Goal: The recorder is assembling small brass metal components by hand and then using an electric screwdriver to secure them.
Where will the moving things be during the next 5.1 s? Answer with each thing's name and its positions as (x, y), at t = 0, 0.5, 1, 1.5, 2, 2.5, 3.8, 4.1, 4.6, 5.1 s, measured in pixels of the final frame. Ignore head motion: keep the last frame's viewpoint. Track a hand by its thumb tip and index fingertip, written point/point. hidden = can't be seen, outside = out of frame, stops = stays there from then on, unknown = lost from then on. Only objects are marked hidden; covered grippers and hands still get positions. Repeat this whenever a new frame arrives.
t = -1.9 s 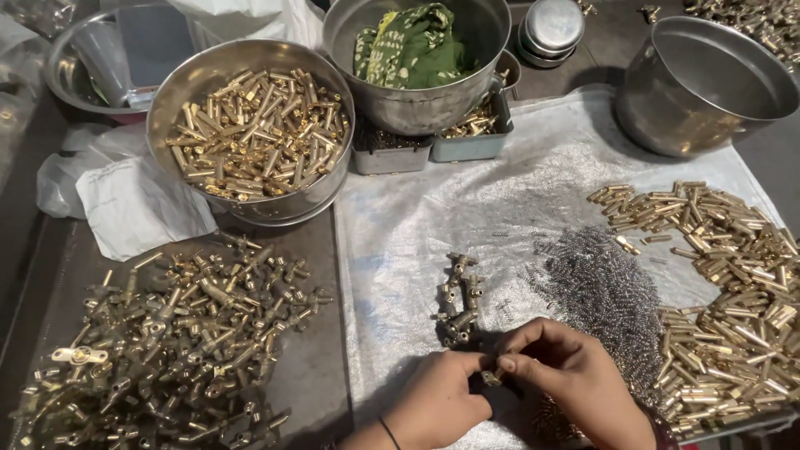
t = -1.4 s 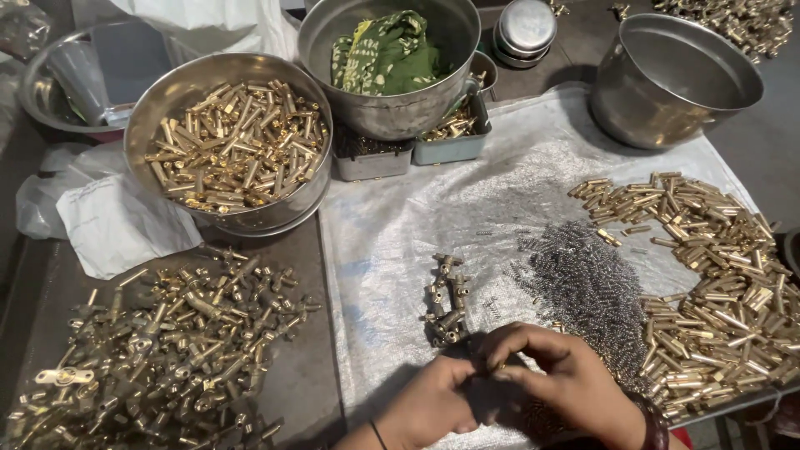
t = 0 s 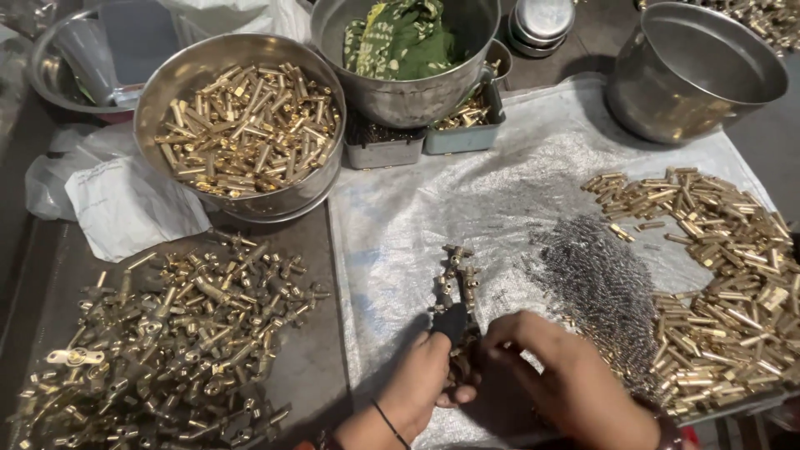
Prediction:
brass valve body: (458, 313) (458, 313) (456, 309) (471, 333) (486, 356) (474, 352) (483, 355) (481, 352) (490, 365) (461, 369)
left hand: (448, 333)/(470, 351) (466, 340)/(479, 360) (498, 423)/(494, 434) (483, 355)/(495, 333) (478, 390)/(507, 348) (468, 374)/(479, 344) (480, 379)/(498, 349) (483, 378)/(503, 357) (487, 392)/(500, 381) (476, 335)/(486, 366)
right hand: (500, 362)/(491, 344) (500, 381)/(493, 359) (467, 332)/(450, 305) (498, 318)/(496, 303) (498, 277)/(489, 259) (506, 366)/(493, 348) (671, 289)/(674, 275) (518, 353)/(505, 332) (510, 359)/(507, 348) (579, 353)/(572, 329)

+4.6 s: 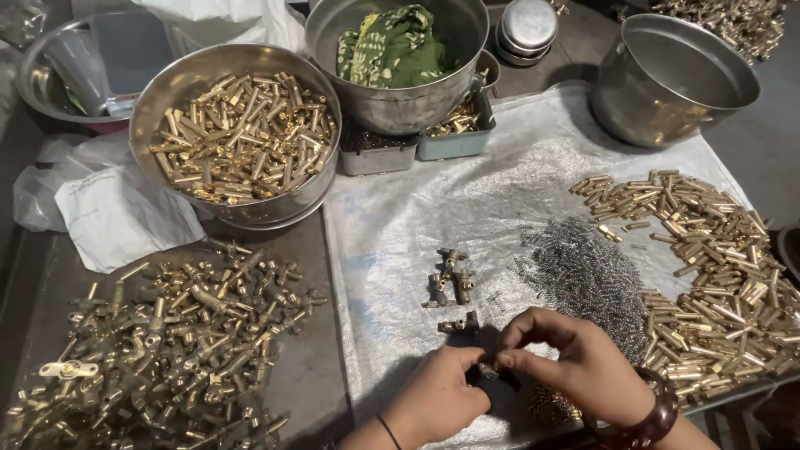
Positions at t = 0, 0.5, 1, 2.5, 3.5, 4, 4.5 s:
brass valve body: (488, 368) (460, 372) (456, 359) (499, 327) hidden hidden hidden
brass valve body: (458, 324) (458, 324) hidden hidden (470, 313) (458, 300) (475, 321)
left hand: (485, 394)/(497, 383) (473, 338)/(484, 368) (462, 326)/(475, 360) (490, 277)/(511, 315) (405, 271)/(430, 291) (464, 325)/(454, 299) (476, 346)/(475, 321)
right hand: (507, 360)/(504, 350) (573, 352)/(565, 329) (575, 356)/(570, 335) (526, 322)/(526, 308) (477, 337)/(472, 312) (523, 254)/(513, 237) (492, 303)/(490, 286)

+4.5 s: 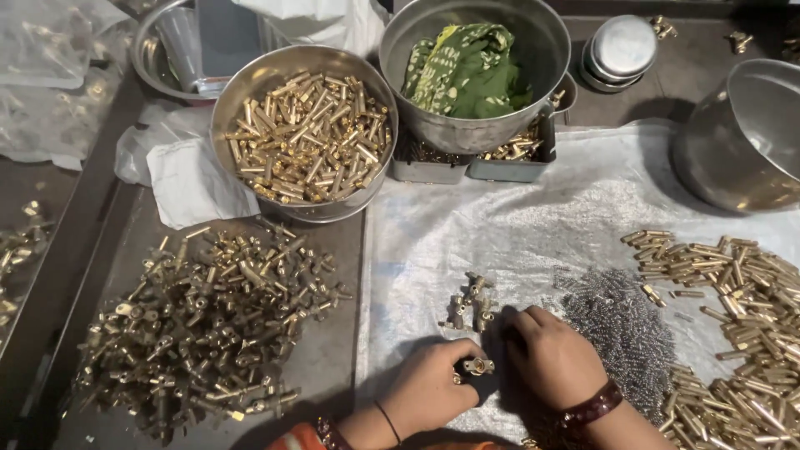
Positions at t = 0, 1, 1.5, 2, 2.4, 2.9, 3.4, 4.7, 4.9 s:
brass valve body: (476, 366) (480, 346) (478, 351) (474, 350) (478, 363) (490, 365) (484, 369) (455, 366) (445, 384)
short brass spindle: (652, 295) (652, 295) (652, 295) (602, 316) (560, 333) (506, 355) hidden hidden hidden
left hand: (477, 383)/(483, 358) (500, 366)/(500, 358) (490, 363)/(485, 362) (471, 373)/(484, 346) (499, 379)/(507, 368) (492, 386)/(505, 380) (492, 388)/(495, 384) (462, 336)/(479, 360) (448, 334)/(465, 377)
right hand: (508, 340)/(510, 322) (518, 364)/(515, 349) (526, 347)/(521, 333) (633, 276)/(631, 258) (651, 298)/(656, 284) (519, 356)/(514, 347) (505, 370)/(495, 355) (547, 438)/(533, 409) (550, 419)/(536, 398)

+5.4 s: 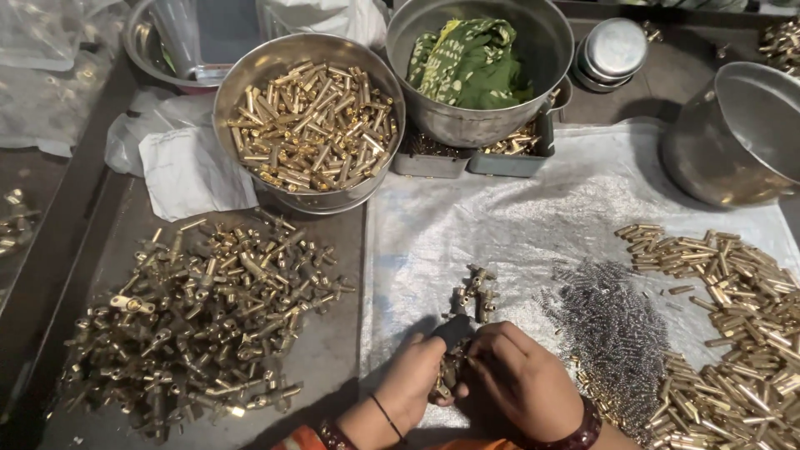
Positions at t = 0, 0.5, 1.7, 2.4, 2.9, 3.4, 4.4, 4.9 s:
brass valve body: hidden hidden (465, 300) (510, 341) (479, 342) (478, 342) (492, 360) (482, 369)
left hand: (447, 340)/(464, 347) (453, 344)/(463, 349) (437, 317)/(470, 298) (487, 363)/(504, 333) (489, 368)/(496, 341) (489, 360)/(497, 355) (486, 382)/(504, 373) (498, 345)/(500, 376)
right hand: (480, 368)/(480, 351) (482, 367)/(479, 354) (561, 370)/(562, 356) (537, 355)/(536, 337) (661, 264)/(658, 246) (654, 260)/(660, 238) (513, 351)/(506, 344) (574, 381)/(568, 367)

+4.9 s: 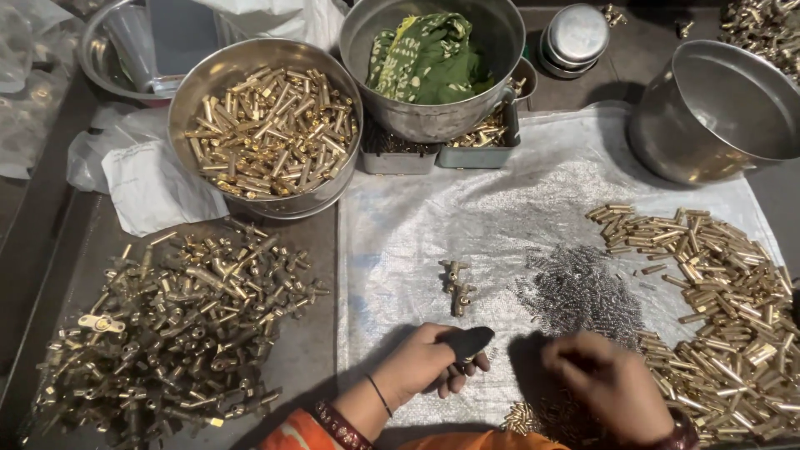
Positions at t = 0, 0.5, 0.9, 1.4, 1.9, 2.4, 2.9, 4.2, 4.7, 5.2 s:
brass valve body: (464, 363) (450, 346) (452, 342) (456, 354) hidden hidden hidden hidden hidden hidden
brass valve body: (460, 297) (460, 297) (460, 297) (460, 297) (457, 292) (452, 308) (473, 347) (472, 342) (479, 352) (467, 362)
left hand: (478, 338)/(482, 369) (451, 322)/(469, 354) (439, 322)/(454, 335) (445, 333)/(447, 342) (447, 315)/(458, 288) (458, 318)/(467, 304) (478, 365)/(482, 342) (489, 359)/(498, 348) (477, 371)/(483, 361) (486, 339)/(488, 359)
right hand: (556, 368)/(550, 355) (527, 411)/(519, 389) (479, 342)/(470, 327) (473, 357)/(477, 344) (565, 301)/(561, 291) (496, 370)/(488, 347) (496, 353)/(498, 342) (550, 298)/(544, 286) (500, 337)/(494, 334) (511, 363)/(506, 345)

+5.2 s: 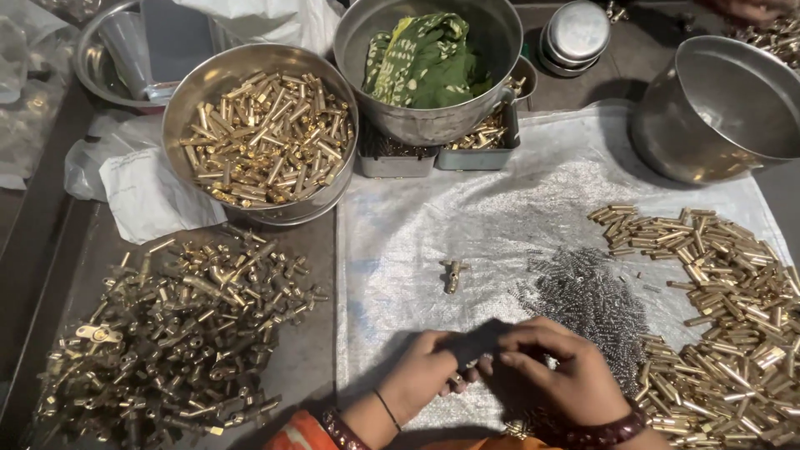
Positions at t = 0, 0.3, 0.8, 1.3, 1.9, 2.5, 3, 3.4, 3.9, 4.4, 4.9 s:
brass valve body: (464, 369) (446, 356) (440, 356) (451, 361) (445, 365) (448, 363) (440, 355) (445, 361) (448, 355) (440, 360) (441, 361)
left hand: (482, 346)/(485, 366) (449, 335)/(472, 348) (444, 314)/(460, 348) (461, 328)/(470, 356) (459, 334)/(467, 352) (460, 334)/(469, 366) (443, 333)/(463, 356) (454, 323)/(464, 363) stops
right hand: (507, 370)/(502, 351) (510, 416)/(503, 396) (500, 410)/(499, 384) (524, 329)/(515, 309) (472, 359)/(468, 343) (572, 359)/(568, 339) (547, 419)/(530, 394) (556, 410)/(534, 383) (529, 294)/(520, 266) (552, 401)/(544, 379) (528, 418)/(516, 397)

